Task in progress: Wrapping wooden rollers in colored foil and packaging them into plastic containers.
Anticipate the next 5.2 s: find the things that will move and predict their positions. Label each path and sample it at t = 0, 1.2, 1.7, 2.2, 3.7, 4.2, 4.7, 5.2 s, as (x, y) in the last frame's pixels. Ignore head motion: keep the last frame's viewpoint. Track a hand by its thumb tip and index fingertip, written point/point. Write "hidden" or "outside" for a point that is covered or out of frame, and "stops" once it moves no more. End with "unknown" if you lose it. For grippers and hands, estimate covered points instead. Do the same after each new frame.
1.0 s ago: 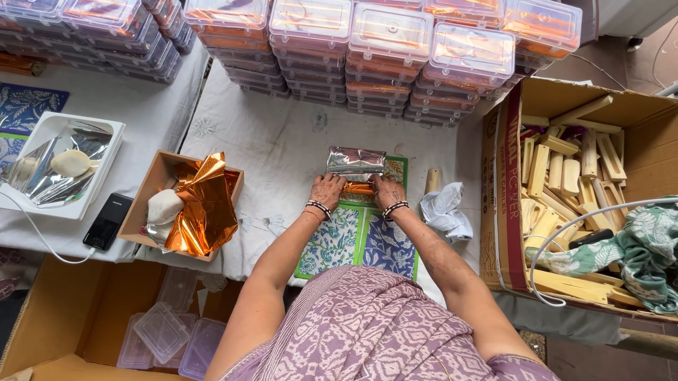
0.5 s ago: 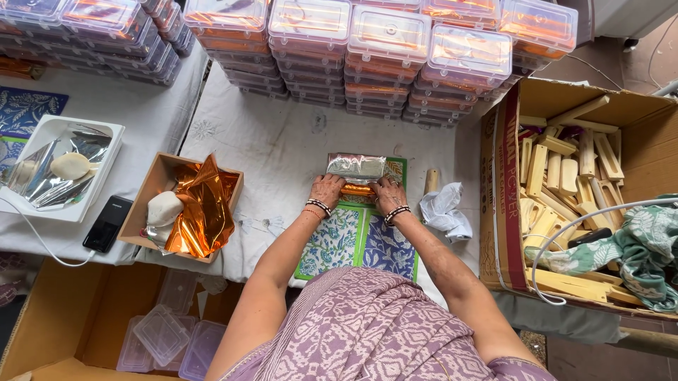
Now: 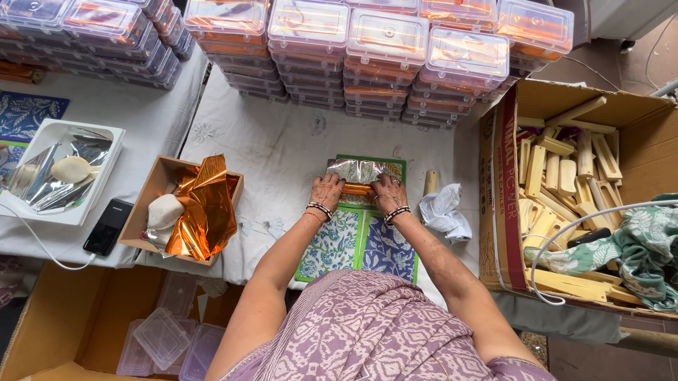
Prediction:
roller wrapped in orange foil: (357, 189) (360, 190) (361, 187) (362, 190) (363, 195) (364, 182) (357, 183) (374, 199)
left hand: (336, 189)/(343, 180) (340, 191)/(343, 181) (343, 190)/(345, 179) (341, 191)/(346, 181) (342, 192)/(345, 178) (353, 192)/(354, 166) (355, 185)/(354, 177) (349, 182)/(344, 176)
right hand: (372, 191)/(371, 184) (381, 197)/(374, 184) (379, 194)/(376, 183) (382, 197)/(375, 184) (385, 201)/(379, 186) (385, 198)/(378, 200) (379, 206)/(373, 189) (397, 217)/(392, 197)

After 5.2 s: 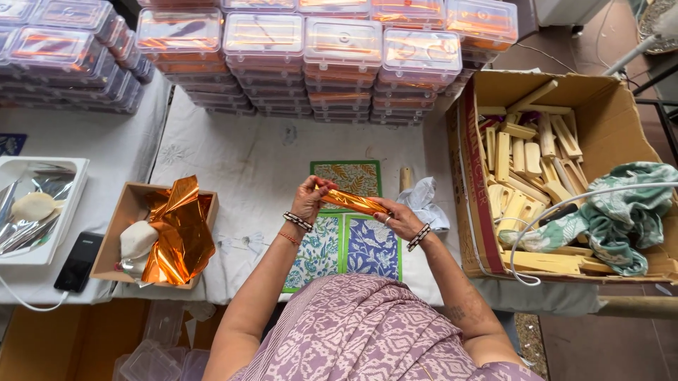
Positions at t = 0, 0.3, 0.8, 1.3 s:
roller wrapped in orange foil: (352, 201) (420, 166) (449, 137) (447, 129)
left hand: (326, 187)/(321, 182) (316, 200)/(316, 196) (329, 220)/(332, 216) (333, 214)/(335, 209)
right hand: (375, 216)/(369, 197) (426, 191)/(426, 179) (452, 147)/(446, 150) (450, 144)/(450, 145)

